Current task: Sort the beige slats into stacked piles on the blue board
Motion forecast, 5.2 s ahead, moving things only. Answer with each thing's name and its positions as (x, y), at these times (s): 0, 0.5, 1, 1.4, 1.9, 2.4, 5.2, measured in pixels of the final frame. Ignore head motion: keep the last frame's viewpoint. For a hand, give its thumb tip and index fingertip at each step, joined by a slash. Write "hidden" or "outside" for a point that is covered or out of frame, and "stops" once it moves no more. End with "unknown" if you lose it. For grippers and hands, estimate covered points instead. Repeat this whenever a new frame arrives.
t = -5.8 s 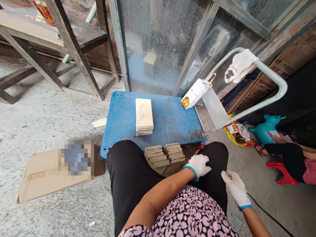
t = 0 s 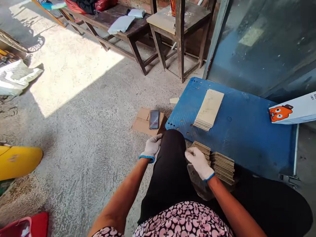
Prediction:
left hand: (165, 140)/(164, 137) (164, 140)/(167, 138) (167, 138)/(167, 140) (175, 153)/(164, 160) (174, 152)/(163, 160) (170, 163)/(157, 170) unknown
right hand: (186, 154)/(187, 156) (186, 152)/(191, 159) (190, 155)/(195, 162) (181, 151)/(188, 158) (181, 148)/(190, 155) (180, 158)/(185, 168) (207, 178)/(208, 176)

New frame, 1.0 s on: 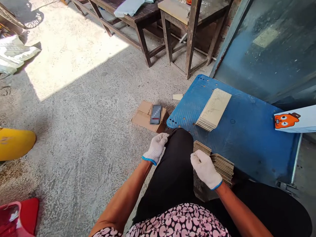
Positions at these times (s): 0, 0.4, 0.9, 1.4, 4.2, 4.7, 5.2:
beige slat: hidden hidden hidden hidden hidden (208, 153) (215, 136)
left hand: (169, 135)/(169, 137) (177, 152)/(165, 158) (176, 151)/(164, 158) (172, 162)/(157, 169) unknown
right hand: (192, 155)/(197, 163) (183, 150)/(190, 158) (183, 148)/(192, 155) (182, 158)/(186, 169) (205, 179)/(206, 177) (213, 164)/(228, 153) (199, 147)/(229, 138)

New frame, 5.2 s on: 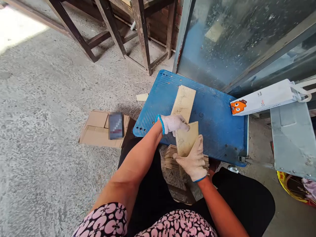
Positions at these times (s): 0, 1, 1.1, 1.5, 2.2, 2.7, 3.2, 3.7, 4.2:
beige slat: (188, 139) (198, 119) (197, 119) (197, 118) stops
left hand: (191, 132)/(183, 134) (194, 146)/(191, 143) (193, 146)/(191, 143) (192, 145)/(188, 143) (191, 137)/(187, 135) (190, 139)/(187, 135) (190, 139)/(187, 135) (188, 140)/(186, 136) (189, 141)/(186, 140)
right hand: (174, 155)/(200, 138) (190, 117)/(208, 114) (189, 117)/(207, 114) (190, 116)/(206, 113) (200, 134)/(200, 136) (187, 176)/(188, 176) (187, 179)/(187, 174) (182, 184)/(184, 185) (187, 178)/(184, 178)

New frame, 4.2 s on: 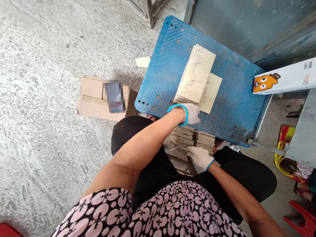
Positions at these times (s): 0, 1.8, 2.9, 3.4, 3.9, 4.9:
beige slat: (180, 153) (216, 94) (210, 89) stops
left hand: (199, 122)/(195, 120) (201, 132)/(198, 129) (198, 131)/(196, 129) (197, 126)/(194, 123) (196, 125)/(195, 123) (195, 128)/(193, 124)
right hand: (189, 154)/(187, 153) (204, 99)/(219, 95) (213, 93)/(221, 93) (189, 148)/(191, 152) (188, 152)/(189, 150) (187, 152)/(187, 153)

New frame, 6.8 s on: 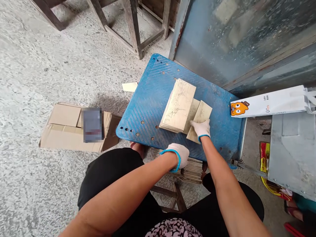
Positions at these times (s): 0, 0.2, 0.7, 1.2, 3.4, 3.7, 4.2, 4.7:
beige slat: hidden hidden hidden hidden hidden hidden (189, 174) (197, 164)
left hand: (187, 164)/(183, 158) (187, 160)/(184, 156) (186, 160)/(183, 156) (186, 162)/(183, 157) (184, 189)/(180, 181) (181, 181)/(178, 172) (195, 174)/(188, 172) (200, 152)/(195, 158)
right hand: (191, 123)/(207, 119) (188, 120)/(206, 117) (184, 117)/(201, 115) (185, 118)/(202, 115) (178, 182)/(176, 184) (180, 182)/(179, 182) (207, 173)/(210, 172) (183, 175)/(208, 157)

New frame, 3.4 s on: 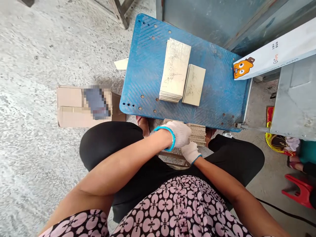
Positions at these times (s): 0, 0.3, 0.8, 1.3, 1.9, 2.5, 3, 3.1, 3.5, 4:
beige slat: hidden hidden (186, 132) (195, 121) (205, 93) (193, 78) stops
left hand: (186, 143)/(182, 138) (182, 137)/(180, 132) (194, 129)/(189, 130) (198, 111)/(193, 117) (196, 126)/(191, 122) (188, 139)/(192, 135) stops
right hand: (183, 145)/(182, 148) (184, 144)/(184, 145) (206, 128)/(210, 129) (184, 135)/(208, 118) (196, 98)/(213, 94) (184, 86)/(204, 80) (186, 83)/(203, 78) (186, 82)/(204, 77) (185, 83)/(204, 79) (183, 82)/(202, 77)

